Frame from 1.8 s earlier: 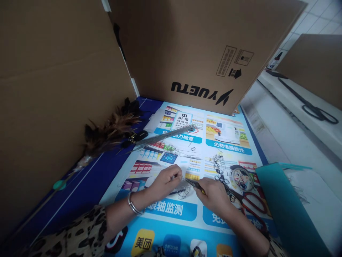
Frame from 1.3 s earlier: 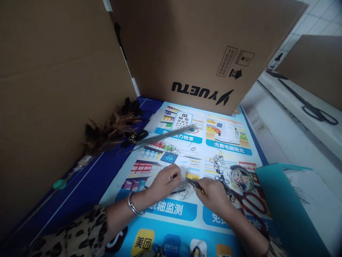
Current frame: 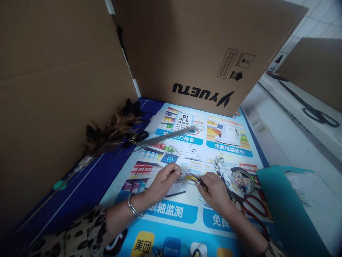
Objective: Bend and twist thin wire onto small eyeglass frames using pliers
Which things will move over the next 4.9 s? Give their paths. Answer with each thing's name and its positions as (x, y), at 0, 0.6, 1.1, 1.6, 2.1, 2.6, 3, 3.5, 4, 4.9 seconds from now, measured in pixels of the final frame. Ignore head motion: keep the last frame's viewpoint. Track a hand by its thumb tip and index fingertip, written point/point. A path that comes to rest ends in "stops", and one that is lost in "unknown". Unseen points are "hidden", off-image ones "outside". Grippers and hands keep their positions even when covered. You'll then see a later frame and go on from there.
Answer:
small thin wire frame piece: (182, 178) (183, 179) (183, 182) (184, 184) (184, 184) (183, 183) (183, 180) (184, 185) (184, 188) (183, 189)
left hand: (180, 170)/(180, 176) (182, 172)/(183, 177) (183, 174)/(182, 180) (184, 175)/(183, 181) (184, 175)/(184, 181) (183, 175)/(185, 181) (182, 176)/(185, 178) (183, 176)/(184, 182) (185, 180)/(185, 186) (185, 182)/(184, 187)
right hand: (200, 184)/(200, 182) (199, 183)/(199, 178) (201, 181)/(199, 173) (197, 188)/(195, 179) (198, 187)/(196, 180) (197, 187)/(196, 181) (198, 187)/(196, 181) (199, 186)/(197, 180) (198, 188)/(197, 184) (200, 189)/(201, 188)

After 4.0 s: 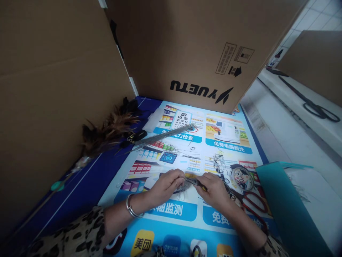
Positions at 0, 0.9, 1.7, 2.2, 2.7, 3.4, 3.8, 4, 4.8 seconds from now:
small thin wire frame piece: (183, 186) (182, 187) (181, 179) (181, 181) (180, 184) (182, 189) (181, 189) (181, 188) (183, 183)
left hand: (184, 178)/(184, 184) (183, 180)/(183, 185) (181, 171)/(182, 176) (181, 172)/(183, 176) (183, 174)/(183, 179) (186, 179)/(185, 183) (187, 178)/(185, 183) (186, 177)/(185, 182) (184, 175)/(183, 181)

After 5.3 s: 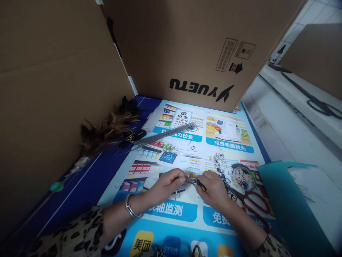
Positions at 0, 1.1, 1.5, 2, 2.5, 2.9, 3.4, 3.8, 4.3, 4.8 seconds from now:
black and yellow needle-nose pliers: (197, 182) (197, 182) (196, 182) (200, 179) (200, 177) (199, 179) (204, 176) (216, 173) (271, 161) (238, 157)
small thin wire frame piece: (181, 188) (184, 189) (184, 188) (181, 184) (180, 183) (181, 183) (183, 180) (194, 175) (205, 160) (184, 162)
left hand: (185, 178)/(184, 184) (186, 182)/(184, 187) (186, 182)/(185, 186) (183, 174)/(183, 179) (181, 171)/(182, 177) (182, 173)/(184, 178) (180, 171)/(184, 174) (201, 159)/(201, 164) (211, 137)/(213, 145) (188, 126)/(195, 136)
right hand: (197, 186)/(198, 183) (198, 186)/(198, 183) (197, 185)/(198, 182) (200, 182)/(199, 177) (200, 181)/(197, 171) (199, 183)/(197, 175) (203, 179)/(201, 170) (216, 178)/(211, 168) (270, 175)/(271, 162) (241, 174)/(243, 161)

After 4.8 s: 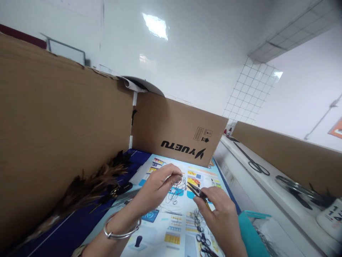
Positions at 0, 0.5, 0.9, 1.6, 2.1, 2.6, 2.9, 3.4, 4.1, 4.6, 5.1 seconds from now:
small thin wire frame piece: (177, 191) (182, 192) (184, 200) (184, 202) (185, 203) (186, 202) (184, 202) (182, 201) (182, 198) (182, 198) (180, 193)
left hand: (179, 176)/(181, 180) (184, 178)/(186, 182) (190, 183)/(190, 190) (188, 182)/(189, 186) (185, 184)/(188, 187) (181, 188)/(182, 194) (180, 190)/(182, 195) (179, 188)/(183, 191) (178, 186)/(182, 191) (181, 185)/(187, 187) (182, 181)/(187, 182)
right hand: (199, 199)/(200, 193) (193, 192)/(193, 191) (192, 194)/(194, 188) (195, 194)/(195, 196) (196, 193)/(195, 195) (194, 191)/(193, 194) (193, 191)/(192, 196) (192, 192)/(193, 198) (191, 193)/(190, 196) (192, 192)/(192, 197) (194, 192)/(192, 191)

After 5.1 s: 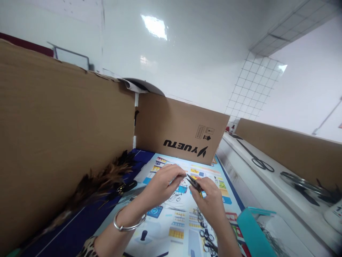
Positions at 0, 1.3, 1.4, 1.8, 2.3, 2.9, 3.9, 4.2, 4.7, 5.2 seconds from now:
black and yellow needle-nose pliers: (196, 184) (191, 187) (191, 187) (193, 187) (194, 186) (194, 186) (201, 187) (202, 189) (198, 192) (193, 194)
small thin wire frame piece: (181, 188) (181, 185) (181, 185) (182, 185) (182, 185) (182, 185) (182, 181) (180, 189) (179, 194) (179, 195)
right hand: (194, 187)/(193, 187) (195, 190)/(195, 192) (194, 189)/(195, 193) (196, 188)/(196, 192) (199, 188)/(198, 191) (197, 188)/(197, 192) (203, 190)/(206, 194) (203, 193)/(203, 194) (197, 197)/(199, 199) (194, 198)/(197, 202)

